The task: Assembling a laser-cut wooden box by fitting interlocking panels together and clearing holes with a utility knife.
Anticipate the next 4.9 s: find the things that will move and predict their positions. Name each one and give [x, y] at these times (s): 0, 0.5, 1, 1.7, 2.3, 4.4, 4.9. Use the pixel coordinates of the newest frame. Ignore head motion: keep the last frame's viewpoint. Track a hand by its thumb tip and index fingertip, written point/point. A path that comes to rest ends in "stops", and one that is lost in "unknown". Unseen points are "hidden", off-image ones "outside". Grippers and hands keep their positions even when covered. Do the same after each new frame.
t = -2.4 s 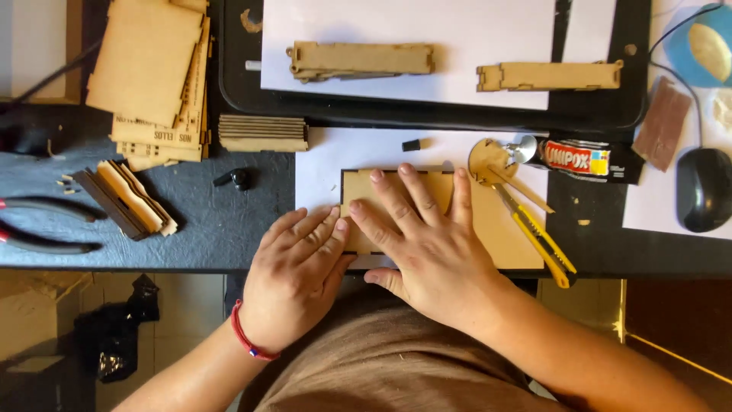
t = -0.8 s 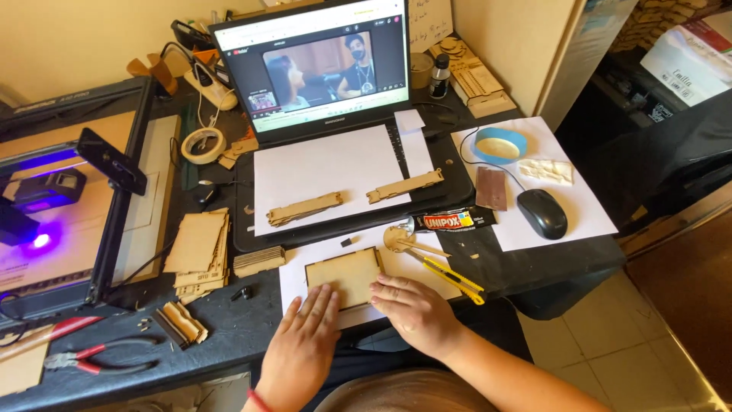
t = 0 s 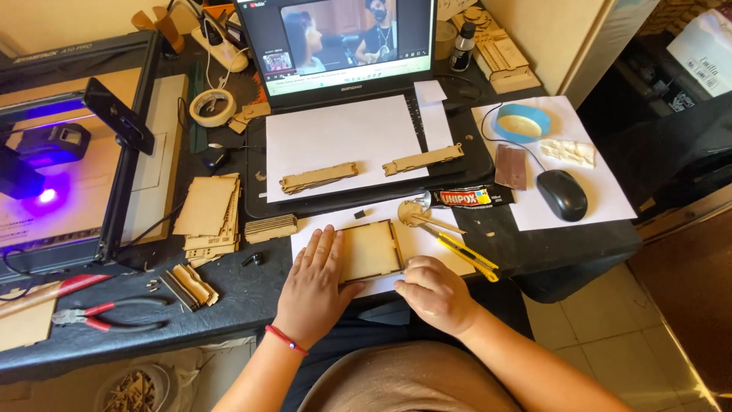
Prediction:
engraved wooden box with hinged lid: [361, 253] [360, 252] [323, 295] [409, 290] [425, 315] [410, 343] [377, 365]
left hand: [364, 285]/[340, 233] [369, 290]/[343, 225] [259, 310]/[363, 277] [406, 378]/[348, 291] [399, 407]/[357, 307] [399, 371]/[384, 331] [360, 315]/[368, 318]
right hand: [395, 282]/[400, 285] [421, 306]/[421, 302] [410, 338]/[403, 305] [443, 276]/[408, 258] [475, 304]/[380, 285] outside [444, 281]/[448, 265]

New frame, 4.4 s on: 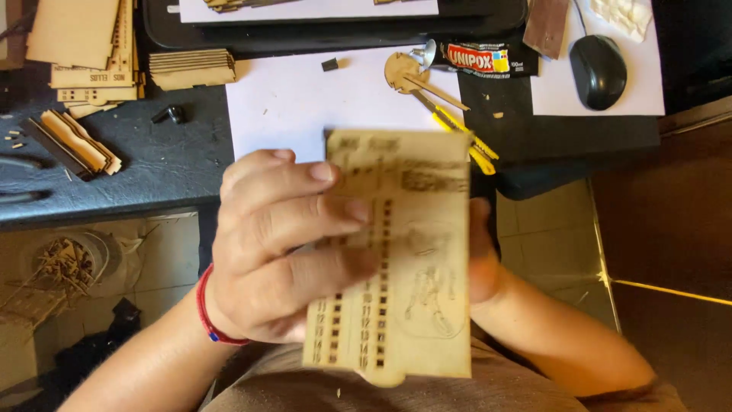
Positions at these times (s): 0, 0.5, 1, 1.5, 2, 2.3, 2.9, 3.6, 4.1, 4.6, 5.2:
engraved wooden box with hinged lid: [391, 254] [341, 276] [332, 269] [333, 269] [333, 269] [334, 270] stops
yellow utility knife: [460, 137] [448, 141] [506, 138] [379, 235] [370, 232] [369, 240] [414, 235] [379, 235] stops
left hand: [386, 308]/[369, 252] [325, 214]/[336, 218] [317, 200]/[333, 211] [320, 203]/[299, 232] [320, 202]/[313, 227] [323, 205]/[295, 237] [316, 210]/[330, 217] [322, 212]/[317, 235] [323, 211]/[309, 237] [322, 211]/[316, 232] [325, 211]/[296, 240]
right hand: [345, 371]/[297, 371] [437, 176]/[444, 156] [503, 160]/[523, 138] [423, 263]/[401, 209] [415, 261]/[395, 204] [418, 269]/[391, 212] [452, 278]/[443, 206] [426, 264]/[401, 211] stops

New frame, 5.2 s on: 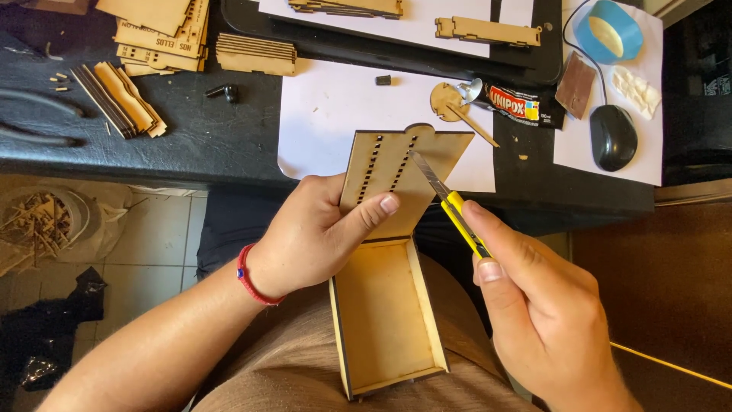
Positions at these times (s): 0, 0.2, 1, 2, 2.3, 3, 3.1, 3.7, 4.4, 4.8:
engraved wooden box with hinged lid: [388, 262] [387, 262] [386, 264] [390, 262] [394, 264] [396, 261] [398, 260] [393, 262] [404, 273] [407, 280]
yellow utility knife: [467, 227] [464, 231] [466, 224] [444, 304] [472, 306] [467, 227] [482, 187] [512, 173] [493, 226] [498, 238]
left hand: [391, 200]/[354, 223] [391, 201]/[360, 222] [390, 204]/[368, 222] [391, 206]/[384, 213] [395, 208]/[372, 226] [403, 211]/[417, 195] [403, 212]/[416, 199] [400, 215]/[409, 209] [411, 226]/[417, 224] [414, 229]/[426, 222]
right hand: [489, 264]/[475, 211] [484, 265]/[471, 212] [490, 265]/[469, 221] [475, 316]/[423, 215] [503, 316]/[427, 213] [487, 224]/[483, 210] [494, 192]/[492, 176] [513, 182]/[513, 167] [506, 233]/[501, 225] [508, 249]/[506, 239]

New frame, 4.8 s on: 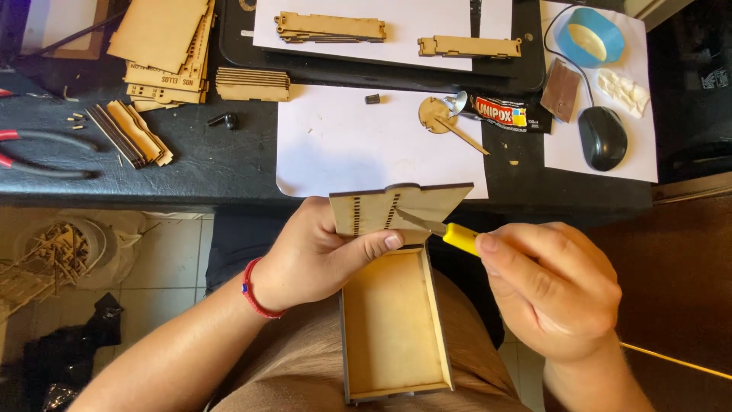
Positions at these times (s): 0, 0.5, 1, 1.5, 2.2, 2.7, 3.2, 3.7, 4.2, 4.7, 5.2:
engraved wooden box with hinged lid: [393, 288] [392, 303] [392, 294] [388, 294] [387, 293] [389, 292] [389, 290] [372, 276] [373, 272] [376, 273] [380, 272]
yellow utility knife: [478, 244] [584, 338] [543, 355] [496, 374] [494, 374] [485, 369] [484, 366] [476, 315] [430, 260] [431, 253] [471, 271]
left hand: [397, 240]/[410, 232] [379, 283]/[411, 274] [383, 276]/[421, 279] [376, 283]/[410, 278] [375, 283]/[412, 274] [378, 286]/[415, 272] [378, 274]/[411, 263] [361, 238]/[365, 234] [364, 235]/[374, 220] [370, 238]/[380, 228] [375, 234]/[386, 215]
right hand: [488, 254]/[484, 245] [634, 359]/[608, 369] outside [542, 411]/outside [552, 410]/[558, 408] [524, 408]/outside [527, 377]/[544, 389] [474, 335]/[483, 313] [428, 271]/[428, 248] [429, 267]/[429, 244] [468, 292]/[480, 264]

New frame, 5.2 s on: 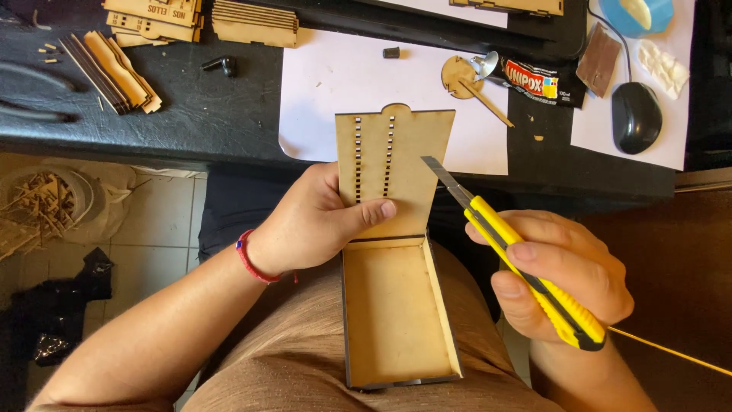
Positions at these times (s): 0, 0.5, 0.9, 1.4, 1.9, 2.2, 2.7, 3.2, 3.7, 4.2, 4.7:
engraved wooden box with hinged lid: [395, 250] [397, 247] [394, 247] [402, 252] [403, 254] [397, 259] [402, 246] [399, 252] [433, 250] [435, 190] [405, 241]
yellow utility knife: [522, 261] [522, 207] [491, 191] [497, 172] [441, 181] [638, 126] [505, 143] [496, 135] [559, 134] stops
left hand: [393, 208]/[405, 187] [396, 206]/[411, 189] [399, 202]/[410, 184] [402, 207]/[419, 185] [404, 209]/[415, 197] [398, 216]/[408, 211] [408, 194]/[414, 180] [401, 195]/[410, 178] [438, 201]/[458, 179] [438, 138]/[435, 112] [369, 216]/[388, 100]
right hand: [502, 281]/[518, 251] [554, 246]/[519, 200] [520, 212]/[498, 181] [465, 212]/[461, 211] [423, 212]/[405, 210] [517, 182]/[553, 155] [506, 158]/[488, 168] [499, 168]/[486, 174] [507, 238]/[414, 203] [501, 229]/[402, 223] [537, 312]/[471, 186]

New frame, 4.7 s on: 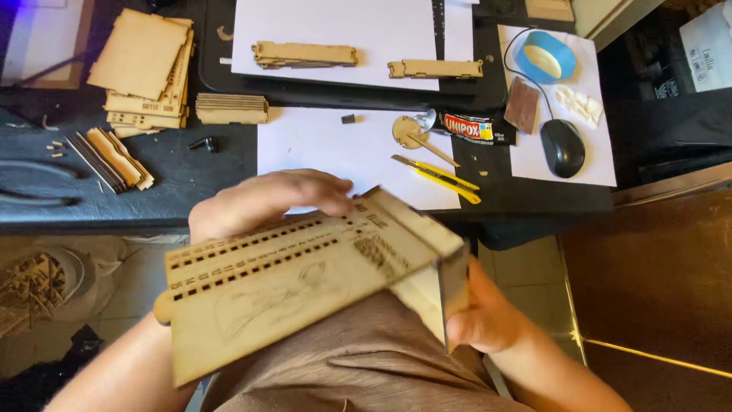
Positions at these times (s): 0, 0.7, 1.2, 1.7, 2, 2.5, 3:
engraved wooden box with hinged lid: [343, 280] [514, 249] [399, 232] [410, 224] [411, 228] [374, 278] [386, 314]
left hand: [305, 265]/[313, 180] [302, 266]/[316, 222] [369, 296]/[394, 281] [330, 290]/[339, 286] [336, 289]/[335, 280] [322, 263]/[337, 200] [351, 287]/[364, 249]
right hand: [453, 325]/[404, 229] [578, 297]/[475, 182] [416, 257]/[384, 220] [410, 263]/[404, 216] [405, 267]/[402, 217] [390, 305]/[393, 237] [417, 298]/[423, 242]

